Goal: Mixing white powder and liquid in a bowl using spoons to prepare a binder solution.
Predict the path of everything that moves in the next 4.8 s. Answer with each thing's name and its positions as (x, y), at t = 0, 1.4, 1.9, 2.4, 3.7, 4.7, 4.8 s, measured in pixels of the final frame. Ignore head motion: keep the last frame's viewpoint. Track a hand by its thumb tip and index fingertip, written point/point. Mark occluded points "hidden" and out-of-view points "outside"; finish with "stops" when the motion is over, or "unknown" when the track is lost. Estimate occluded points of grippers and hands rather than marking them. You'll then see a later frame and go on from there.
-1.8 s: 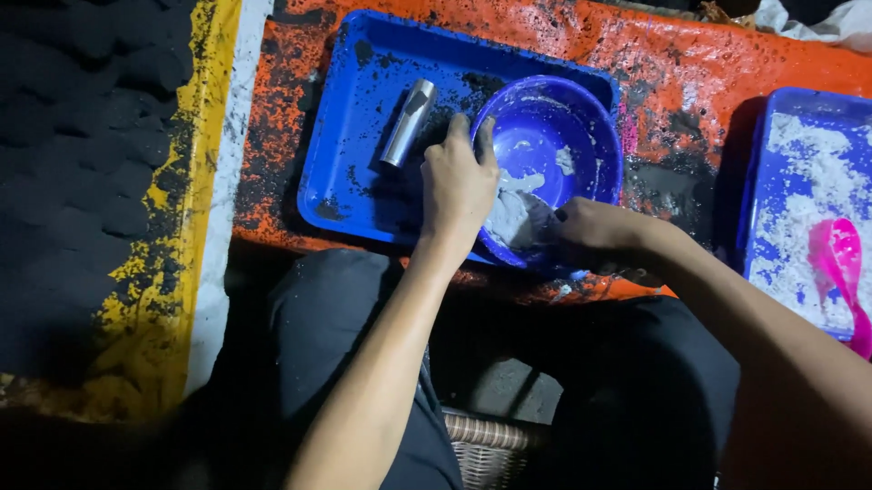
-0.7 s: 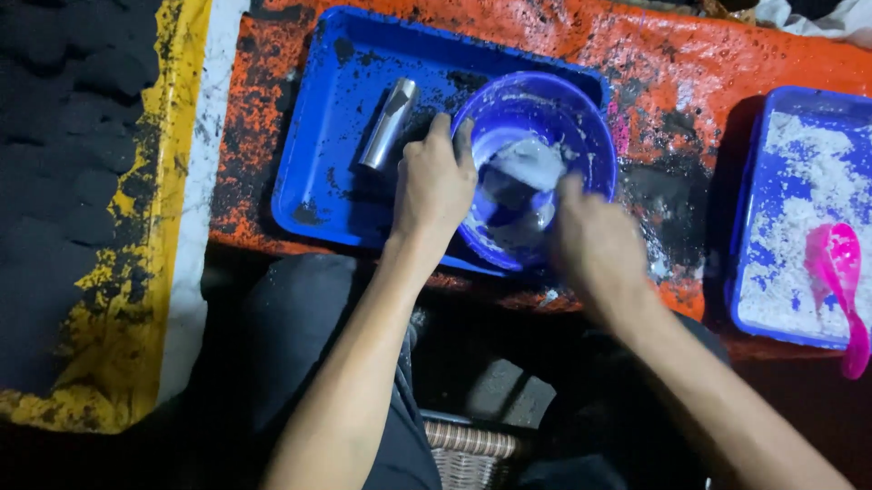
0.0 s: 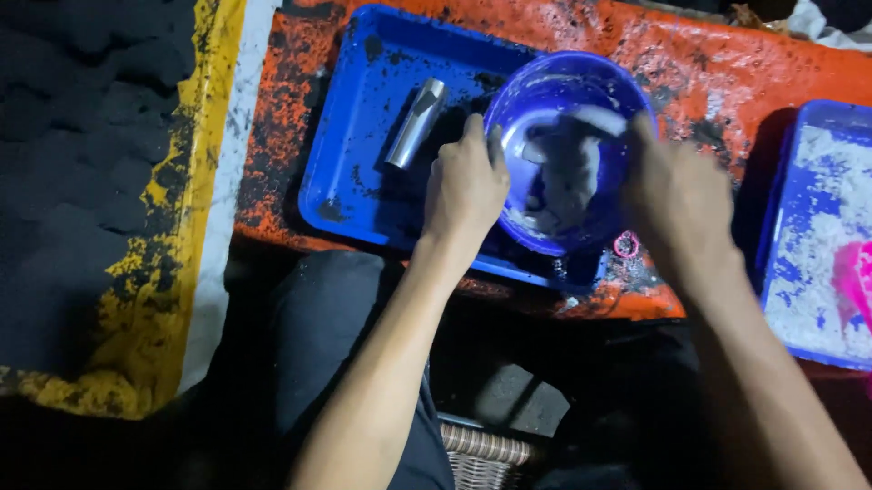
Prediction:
round purple-blue mixing bowl: (570, 152) (572, 167) (579, 182) (564, 169) (568, 174) (568, 185) (572, 185)
grey paste-coated spoon: (610, 124) (567, 127) (562, 232) (587, 102) (601, 129) (594, 145) (562, 183)
right hand: (641, 169)/(630, 141) (586, 182)/(579, 160) (618, 240)/(599, 227) (603, 156)/(595, 143) (616, 137)/(628, 149) (612, 189)/(610, 177) (600, 210)/(592, 191)

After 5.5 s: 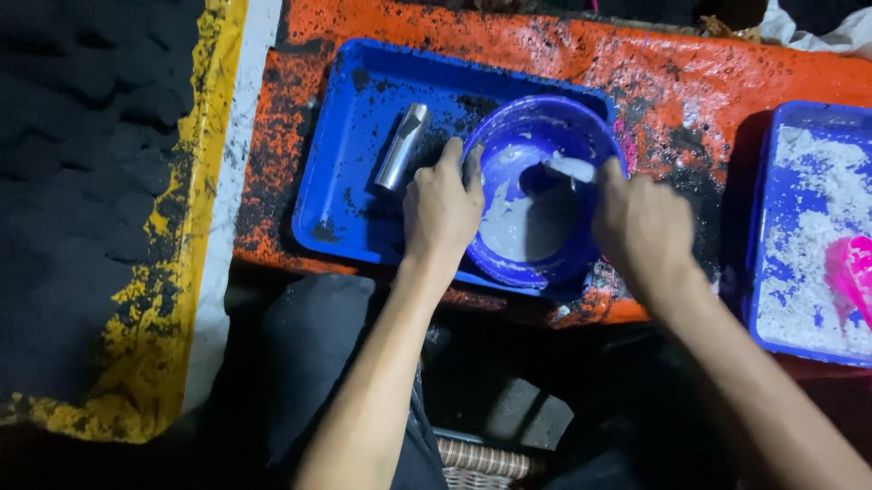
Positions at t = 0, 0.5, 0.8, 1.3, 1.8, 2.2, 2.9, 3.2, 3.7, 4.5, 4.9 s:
grey paste-coated spoon: (579, 170) (540, 250) (564, 239) (523, 247) (533, 267) (543, 292) (547, 234) (541, 252) (590, 174) (538, 220) (537, 235)
right hand: (618, 199)/(616, 184) (574, 295)/(570, 267) (596, 275)/(588, 262) (550, 276)/(547, 251) (570, 315)/(563, 277) (597, 327)/(584, 312) (580, 263)/(578, 246) (570, 298)/(569, 268) (619, 193)/(617, 162) (576, 227)/(571, 225) (569, 244)/(569, 245)

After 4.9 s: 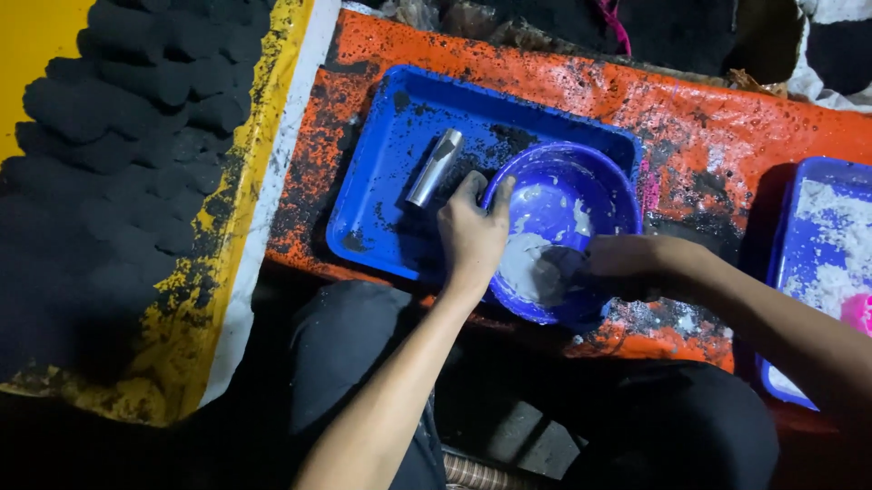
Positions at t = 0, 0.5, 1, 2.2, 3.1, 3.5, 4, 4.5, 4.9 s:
grey paste-coated spoon: (556, 264) (544, 265) (532, 262) (606, 263) (589, 256) (585, 248) (595, 255) (598, 247) (603, 237)
left hand: (506, 178)/(492, 192) (505, 177)/(492, 194) (509, 180)/(495, 192) (518, 192)/(496, 171) (517, 191)/(501, 178) (514, 193)/(502, 182) (509, 191)/(499, 180) stops
right hand: (587, 276)/(586, 277) (580, 258)/(575, 261) (564, 298)/(555, 300) (624, 278)/(637, 311) (603, 256)/(626, 294) (622, 264)/(597, 283) (618, 281)/(621, 281) (629, 277)/(619, 260) (611, 256)/(637, 291)

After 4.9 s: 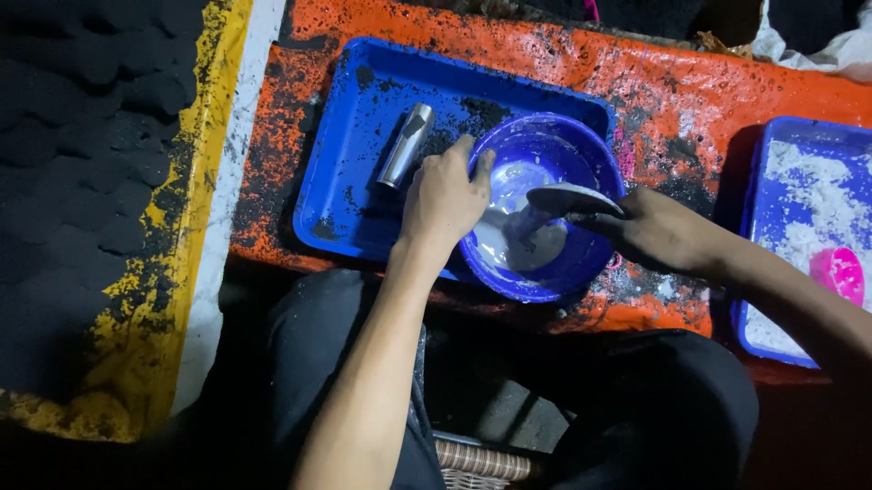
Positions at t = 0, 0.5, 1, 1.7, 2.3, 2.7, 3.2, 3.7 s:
grey paste-coated spoon: (583, 201) (600, 180) (693, 148) (639, 173) (631, 191) (612, 179) (599, 180) (610, 179)
right hand: (591, 219)/(619, 253) (603, 236)/(643, 237) (678, 209)/(722, 207) (689, 199)/(675, 200) (663, 190)/(675, 202) (643, 192)/(644, 187) (630, 193)/(619, 190) (643, 191)/(646, 198)

